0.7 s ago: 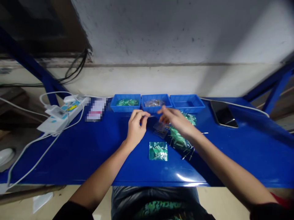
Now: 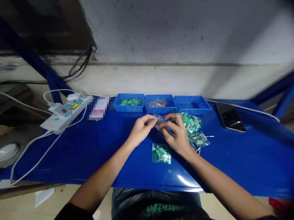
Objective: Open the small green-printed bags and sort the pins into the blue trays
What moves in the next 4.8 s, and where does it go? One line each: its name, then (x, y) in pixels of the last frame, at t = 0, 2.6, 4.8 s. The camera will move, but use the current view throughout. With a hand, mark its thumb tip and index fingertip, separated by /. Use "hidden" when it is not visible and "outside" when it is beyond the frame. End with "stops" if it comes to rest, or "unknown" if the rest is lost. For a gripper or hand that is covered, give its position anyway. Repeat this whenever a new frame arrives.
right hand: (165, 126)/(160, 126) (167, 115)/(162, 122) unknown

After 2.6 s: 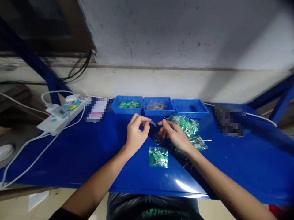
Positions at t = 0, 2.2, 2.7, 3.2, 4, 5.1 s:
small clear bag of pins: (153, 124) (154, 124) (158, 124) (157, 118) (162, 133) (160, 125)
left hand: (147, 121)/(150, 121) (152, 121)/(152, 123) (153, 125)/(156, 126) (153, 121)/(156, 121) (157, 135)/(157, 132) (158, 124)/(159, 123)

